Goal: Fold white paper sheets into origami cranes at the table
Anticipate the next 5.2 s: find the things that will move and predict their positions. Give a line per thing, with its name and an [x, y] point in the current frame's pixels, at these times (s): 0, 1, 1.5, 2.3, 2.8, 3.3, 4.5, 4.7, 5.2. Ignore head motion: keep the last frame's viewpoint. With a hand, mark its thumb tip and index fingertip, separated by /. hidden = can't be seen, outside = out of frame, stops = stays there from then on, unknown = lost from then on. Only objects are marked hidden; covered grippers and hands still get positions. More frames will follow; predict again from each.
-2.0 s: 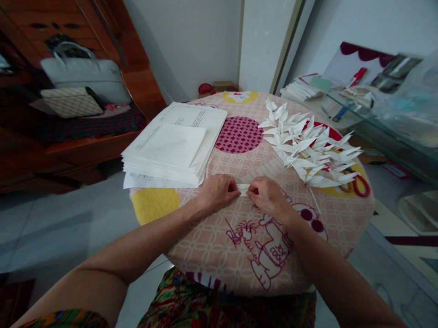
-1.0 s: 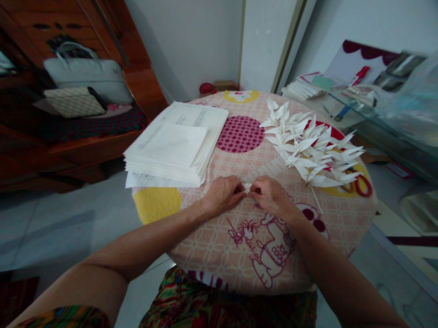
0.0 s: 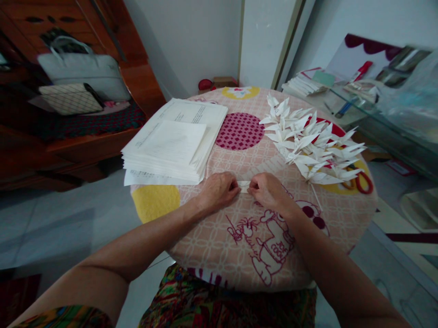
partly folded white paper crane: [244, 186] [246, 185] [247, 186] [242, 186] [239, 185] [247, 184] [256, 173] stops
left hand: [236, 187]/[233, 189] [236, 190]/[242, 195] [235, 190]/[242, 194] [235, 190]/[237, 187] [235, 182]/[240, 179] [244, 187]/[242, 186] [261, 172]/[250, 177] stops
right hand: [250, 189]/[250, 192] [251, 190]/[250, 191] [256, 188]/[250, 189] [247, 190]/[245, 190] [248, 190]/[247, 192] [247, 190]/[251, 192] [259, 172]/[260, 179] [259, 171]/[262, 179] [260, 168]/[260, 178]

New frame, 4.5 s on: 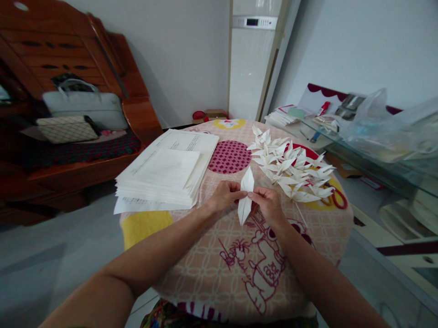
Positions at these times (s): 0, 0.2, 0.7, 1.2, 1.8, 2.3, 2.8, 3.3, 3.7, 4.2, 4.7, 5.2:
left hand: [250, 194]/[241, 199] [250, 193]/[240, 199] [251, 192]/[242, 197] [250, 190]/[243, 196] [247, 190]/[240, 185] [248, 191]/[240, 187] [248, 190]/[241, 188] [248, 190]/[241, 188] [248, 191]/[243, 194] stops

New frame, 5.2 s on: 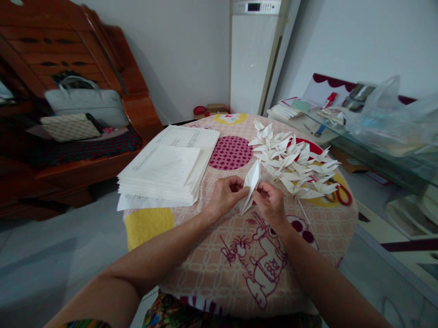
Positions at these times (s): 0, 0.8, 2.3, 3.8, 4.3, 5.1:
partly folded white paper crane: [251, 186] [251, 186] [249, 183] [244, 189] [244, 194] [239, 189]
left hand: [250, 189]/[246, 191] [252, 188]/[245, 192] [251, 185]/[245, 184] [250, 185]/[242, 190] [250, 189]/[243, 194] [241, 181]/[236, 185]
right hand: [252, 191]/[253, 196] [249, 192]/[254, 199] [252, 187]/[251, 190] [249, 187]/[246, 193] [248, 190]/[250, 194] [235, 200]/[238, 207]

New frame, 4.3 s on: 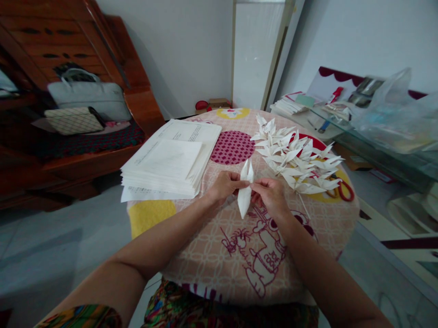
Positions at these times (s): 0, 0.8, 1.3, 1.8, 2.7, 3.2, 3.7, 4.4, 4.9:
partly folded white paper crane: [245, 189] [240, 183] [237, 180] [234, 177] [246, 189] [248, 186] [248, 190] [246, 194] [242, 199]
left hand: [251, 184]/[244, 188] [243, 176]/[237, 179] [239, 173]/[234, 177] [237, 171]/[232, 174] [251, 185]/[242, 190] [250, 181]/[247, 185] [250, 180]/[243, 189] [248, 178]/[246, 185] [242, 170]/[240, 177]
right hand: [249, 184]/[251, 189] [235, 194]/[239, 201] [236, 195]/[237, 203] [236, 193]/[238, 203] [248, 182]/[247, 187] [248, 184]/[250, 191] [247, 188]/[251, 197] [245, 193]/[244, 196] [241, 198]/[242, 201]

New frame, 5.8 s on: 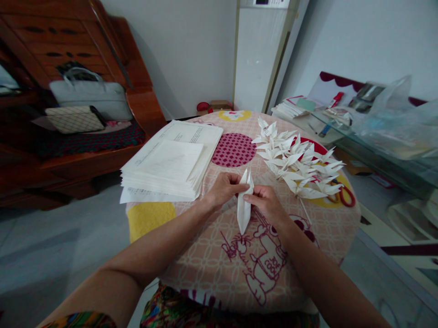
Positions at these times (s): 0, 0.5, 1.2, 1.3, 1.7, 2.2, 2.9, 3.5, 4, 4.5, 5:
left hand: [251, 187]/[244, 190] [251, 184]/[245, 189] [240, 194]/[241, 189] [238, 192]/[242, 178] [238, 193]/[239, 193] [239, 193]/[245, 193] [243, 193]/[243, 193] [243, 191]/[240, 194] [241, 189]/[240, 191] [241, 189]/[238, 191] [238, 187]/[235, 188]
right hand: [242, 197]/[240, 197] [244, 198]/[242, 199] [249, 200]/[252, 200] [250, 200]/[250, 195] [249, 201]/[248, 203] [248, 200]/[248, 202] [251, 198]/[250, 203] [249, 198]/[249, 203] [249, 194]/[250, 200] [251, 194]/[251, 197] [250, 194]/[251, 196]

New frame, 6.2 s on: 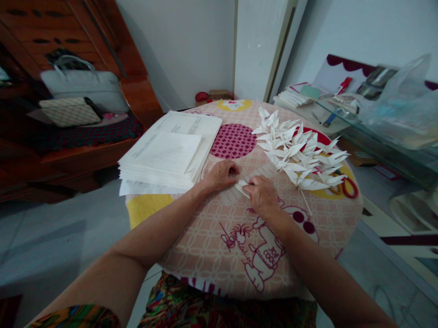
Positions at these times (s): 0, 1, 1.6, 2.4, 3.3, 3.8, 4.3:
left hand: [234, 178]/[236, 174] [241, 182]/[241, 176] [244, 189]/[246, 178] [252, 177]/[250, 164] [246, 173]/[245, 171] [245, 180]/[243, 167] [233, 185]/[239, 181]
right hand: [246, 189]/[244, 193] [253, 191]/[247, 188] [250, 191]/[257, 197] [248, 181]/[249, 187] [251, 176]/[248, 182] [250, 183]/[241, 185] [245, 193]/[240, 197]

